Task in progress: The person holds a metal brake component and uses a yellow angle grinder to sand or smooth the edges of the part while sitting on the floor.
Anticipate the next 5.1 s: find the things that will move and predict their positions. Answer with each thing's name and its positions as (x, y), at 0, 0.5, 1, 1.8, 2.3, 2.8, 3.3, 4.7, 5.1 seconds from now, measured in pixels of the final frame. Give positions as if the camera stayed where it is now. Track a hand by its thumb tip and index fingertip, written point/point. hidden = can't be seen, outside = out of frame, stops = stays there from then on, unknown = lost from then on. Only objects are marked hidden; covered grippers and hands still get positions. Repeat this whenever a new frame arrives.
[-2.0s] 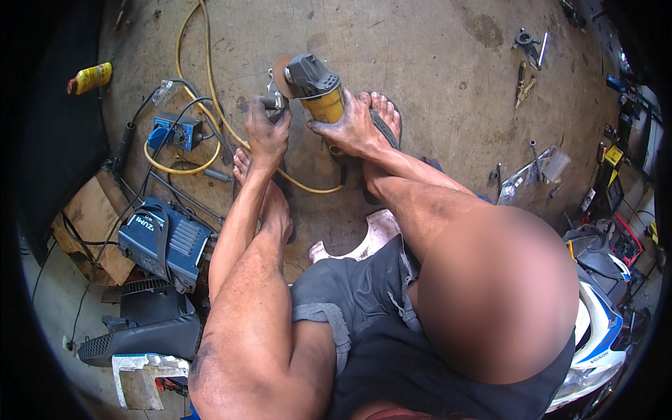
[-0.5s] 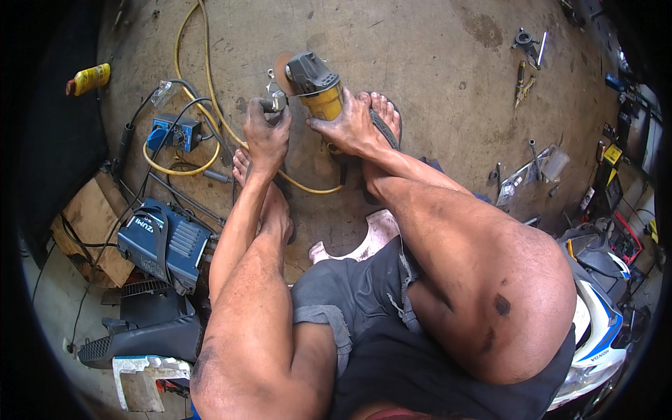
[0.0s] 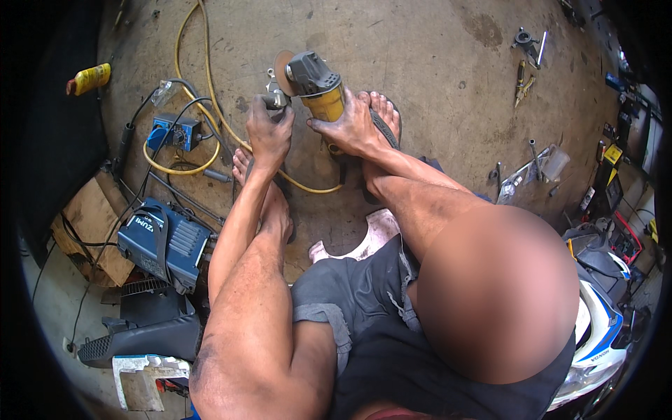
metal brake pad: (277, 98) (276, 97) (277, 97) (253, 123) (254, 139) (258, 142) (260, 145) (256, 80) (261, 78)
left hand: (290, 107)/(275, 102) (290, 107)/(275, 101) (289, 106)/(276, 102) (259, 145)/(248, 113) (252, 158)/(257, 122) (246, 140)/(268, 133) (240, 130)/(271, 137) (257, 89)/(251, 85) (264, 87)/(260, 84)

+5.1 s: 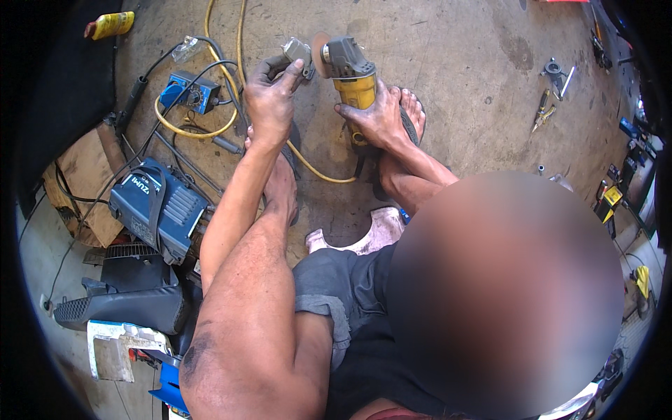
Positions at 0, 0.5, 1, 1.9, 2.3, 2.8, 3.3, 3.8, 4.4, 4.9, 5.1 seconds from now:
yellow angle grinder: (354, 82) (354, 82) (355, 82) (352, 80) (352, 81) (358, 78) (353, 80) (352, 81) (363, 76) stops
metal brake pad: (297, 51) (298, 51) (299, 52) (298, 51) (299, 53) (291, 58) (301, 56) (300, 56) (265, 63) hidden hidden
metal brake pad: (308, 69) (308, 69) (308, 69) (308, 69) (308, 69) (308, 69) (308, 69) (308, 69) (308, 69) (304, 63) (276, 58)
left hand: (299, 61)/(294, 57) (300, 63)/(294, 58) (301, 65)/(293, 59) (301, 65)/(292, 59) (300, 65)/(292, 60) (292, 67)/(288, 63) (298, 65)/(292, 60) (297, 66)/(293, 61) (267, 65)/(254, 54) (307, 72)/(294, 56) (288, 64)/(274, 52)
right hand: (341, 109)/(366, 85) (341, 109)/(367, 84) (341, 109)/(369, 83) (341, 108)/(370, 84) (341, 107)/(368, 83) (344, 103)/(378, 85) (342, 106)/(375, 82) (342, 106)/(375, 82) (343, 101)/(381, 85) (346, 99)/(381, 83) (343, 97)/(375, 83)

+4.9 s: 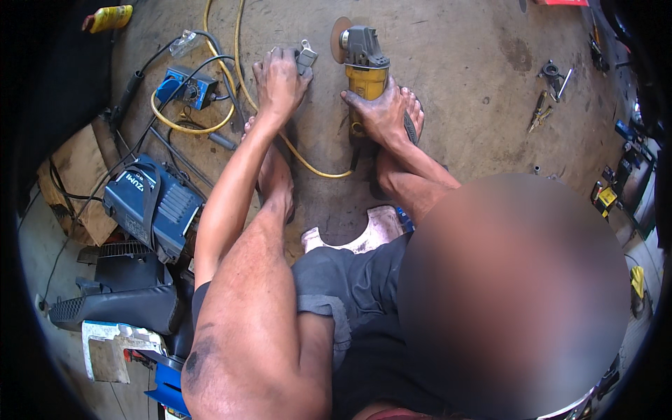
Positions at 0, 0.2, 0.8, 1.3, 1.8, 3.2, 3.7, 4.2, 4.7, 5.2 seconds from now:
yellow angle grinder: (365, 73) (364, 73) (363, 74) (363, 72) (354, 77) stops
metal brake pad: (304, 59) (275, 53) (255, 67) (259, 67) (294, 51) (302, 48) (305, 52) (303, 52) (308, 55) (311, 54)
left hand: (305, 69)/(292, 53) (286, 60)/(272, 49) (248, 62)/(267, 57) (247, 64)/(266, 60) (288, 55)/(284, 50) (299, 55)/(292, 52) (301, 59)/(296, 54) stops

